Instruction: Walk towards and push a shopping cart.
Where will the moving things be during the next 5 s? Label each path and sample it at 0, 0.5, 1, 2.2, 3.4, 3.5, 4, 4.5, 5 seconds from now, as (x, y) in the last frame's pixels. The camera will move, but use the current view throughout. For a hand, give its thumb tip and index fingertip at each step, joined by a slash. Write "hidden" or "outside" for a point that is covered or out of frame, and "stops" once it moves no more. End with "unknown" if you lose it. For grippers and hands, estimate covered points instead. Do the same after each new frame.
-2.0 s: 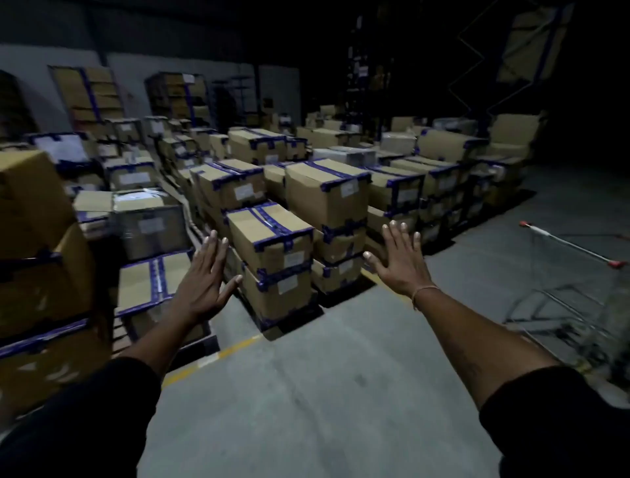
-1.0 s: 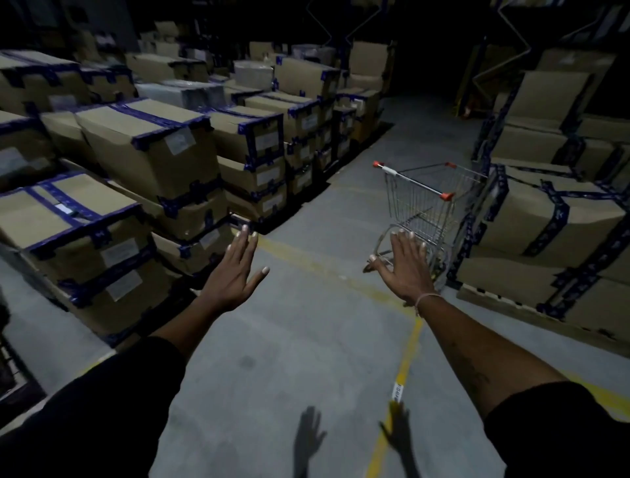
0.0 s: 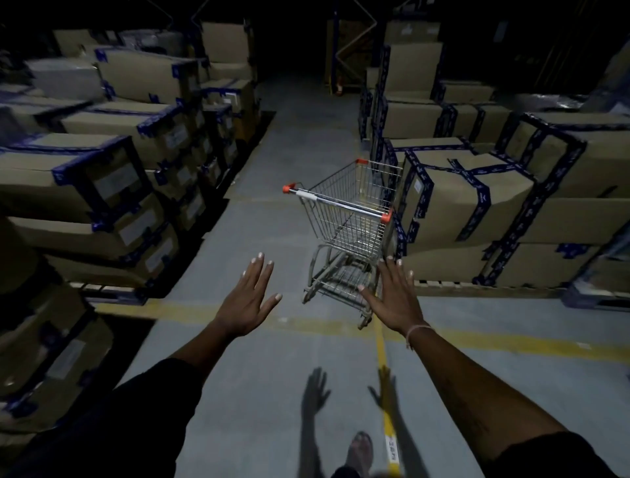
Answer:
metal shopping cart with red trim: (351, 227) (351, 227) (351, 221) (333, 222) (272, 285) (266, 298) (228, 371) (164, 471) outside
left hand: (278, 295)/(269, 263) (312, 215)/(303, 195) (328, 198)/(323, 192) (352, 212)/(326, 221) (356, 302)/(334, 327) (358, 316)/(338, 344) (355, 393)/(338, 444) outside outside
right hand: (361, 285)/(381, 259) (365, 212)/(379, 199) (346, 210)/(355, 209) (357, 216)/(379, 222) (364, 294)/(378, 281) (366, 306)/(379, 290) (363, 380)/(370, 345) outside/(333, 421) outside/(239, 468)

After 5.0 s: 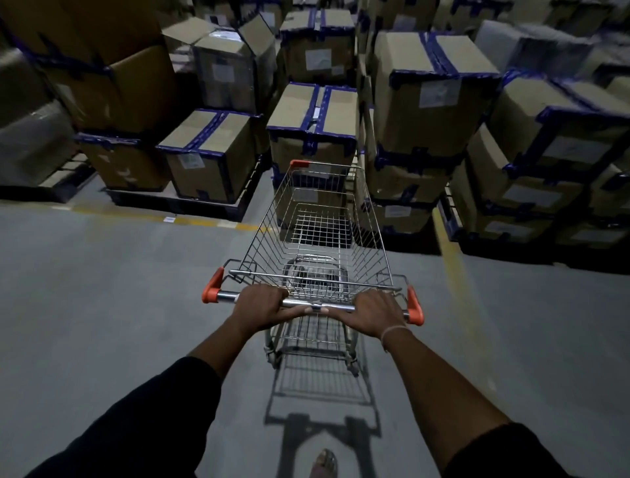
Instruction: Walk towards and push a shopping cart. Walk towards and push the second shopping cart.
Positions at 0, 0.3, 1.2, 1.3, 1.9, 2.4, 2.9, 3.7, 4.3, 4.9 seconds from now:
metal shopping cart with red trim: (317, 246) (308, 231) (303, 215) (304, 215) (302, 221) (302, 221) hidden hidden hidden hidden
left hand: (308, 310)/(274, 309) (294, 281)/(264, 280) (281, 249)/(257, 251) (277, 248)/(260, 249) (144, 267)/(138, 240) outside outside outside outside outside
right hand: (322, 310)/(360, 320) (308, 280)/(345, 293) (295, 252)/(330, 263) (294, 251)/(330, 261) (187, 248)/(219, 224) (19, 255)/(54, 222) outside outside outside outside

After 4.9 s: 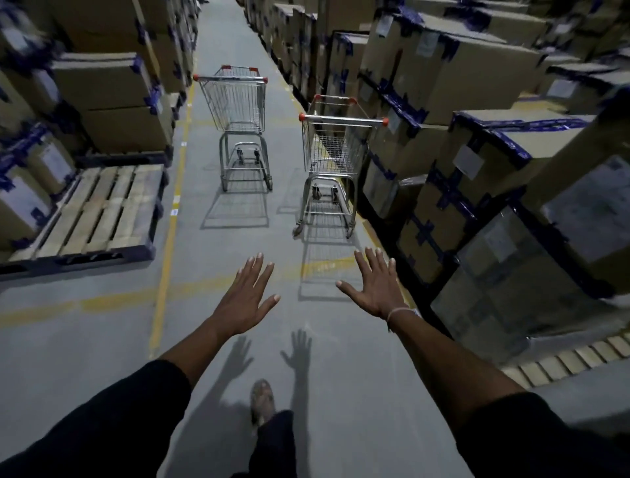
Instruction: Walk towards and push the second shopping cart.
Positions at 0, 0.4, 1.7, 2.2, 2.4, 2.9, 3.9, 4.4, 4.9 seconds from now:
metal shopping cart with red trim: (333, 160) (333, 160) (335, 133) (334, 135) (335, 136) (341, 146) (355, 181) (360, 214) (366, 257)
left hand: (276, 296)/(269, 263) (276, 194)/(273, 179) (332, 114)/(325, 115) (335, 113)/(322, 123) (332, 117)/(319, 124) (324, 129)/(306, 132) (313, 164)/(294, 162) unknown
right hand: (338, 281)/(357, 250) (324, 190)/(345, 180) (344, 119)/(352, 118) (342, 119)/(352, 129) (338, 122)/(354, 132) (328, 128)/(348, 143) (318, 166)/(336, 187) unknown

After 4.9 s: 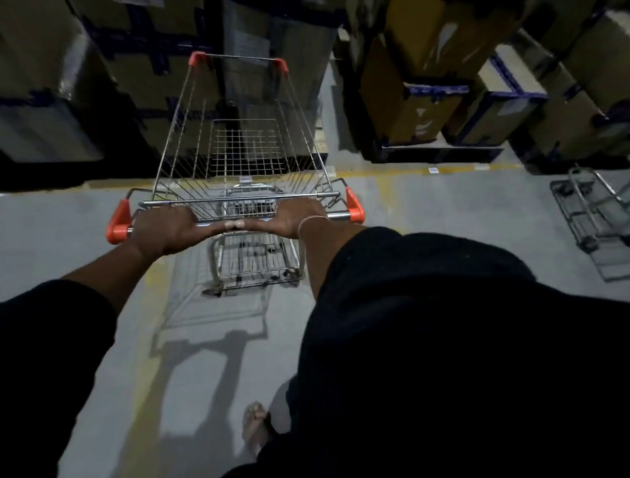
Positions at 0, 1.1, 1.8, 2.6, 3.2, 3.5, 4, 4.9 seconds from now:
metal shopping cart with red trim: (241, 168) (431, 217) (543, 265) (626, 255) outside outside outside outside
left hand: (232, 229)/(178, 248) (451, 286)/(395, 268) (606, 320)/(541, 285) outside outside outside outside outside
right hand: (235, 222)/(284, 233) (457, 289)/(486, 317) (623, 326)/(625, 362) outside outside outside outside outside

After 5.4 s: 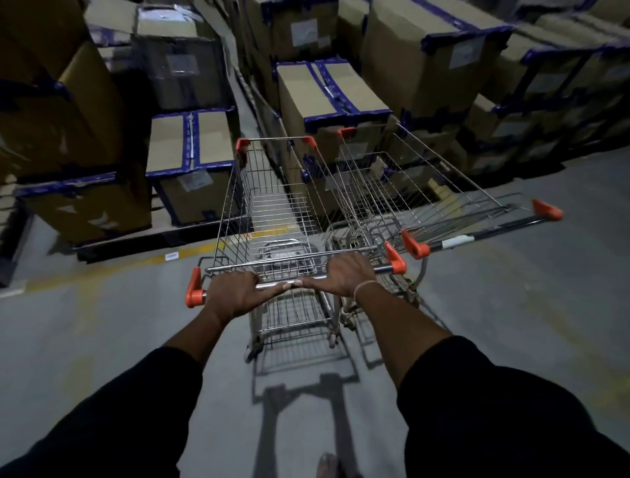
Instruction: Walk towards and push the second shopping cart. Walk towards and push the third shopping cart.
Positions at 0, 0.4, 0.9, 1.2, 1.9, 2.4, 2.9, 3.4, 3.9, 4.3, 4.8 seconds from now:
metal shopping cart with red trim: (285, 229) (275, 226) (280, 227) (280, 227) (278, 240) (278, 240) (278, 240) hidden hidden hidden hidden
left hand: (286, 287)/(247, 299) (288, 281)/(249, 297) (293, 287)/(253, 300) (293, 287)/(252, 302) (213, 311)/(188, 281) outside outside unknown
right hand: (298, 278)/(336, 281) (302, 272)/(335, 276) (301, 280)/(341, 281) (302, 280)/(340, 279) (242, 300)/(265, 257) (14, 398)/(51, 311) outside outside unknown

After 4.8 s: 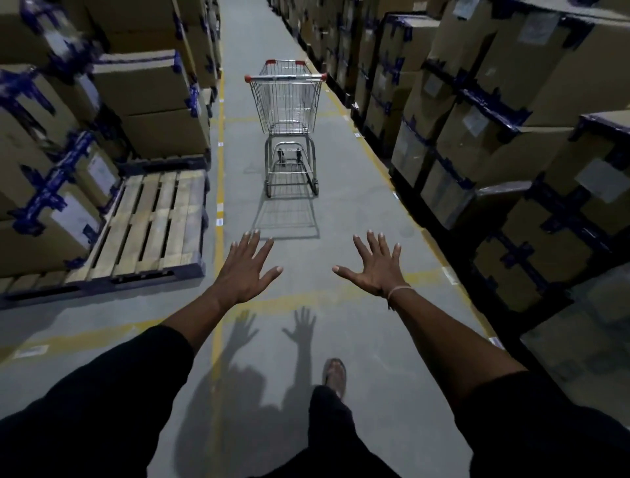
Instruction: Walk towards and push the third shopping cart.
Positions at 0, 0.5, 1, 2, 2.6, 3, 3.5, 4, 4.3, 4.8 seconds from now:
metal shopping cart with red trim: (288, 120) (288, 120) (288, 120) (287, 105) (290, 107) (298, 110) (317, 118) (344, 134) (365, 147) (393, 174)
left hand: (278, 266)/(269, 236) (287, 162)/(274, 146) (274, 117)/(264, 106) (278, 71)/(271, 75) (280, 75)/(265, 84) (277, 77)/(263, 82) (283, 85)/(271, 94) (296, 101)/(284, 102) (306, 110)/(296, 110) (317, 123)/(314, 124)
right hand: (337, 266)/(357, 235) (327, 161)/(339, 144) (303, 115)/(314, 109) (290, 71)/(300, 80) (286, 76)/(302, 81) (280, 74)/(299, 84) (289, 86)/(304, 93) (302, 101)/(316, 107) (310, 111)/(321, 122) (323, 124)/(323, 139)

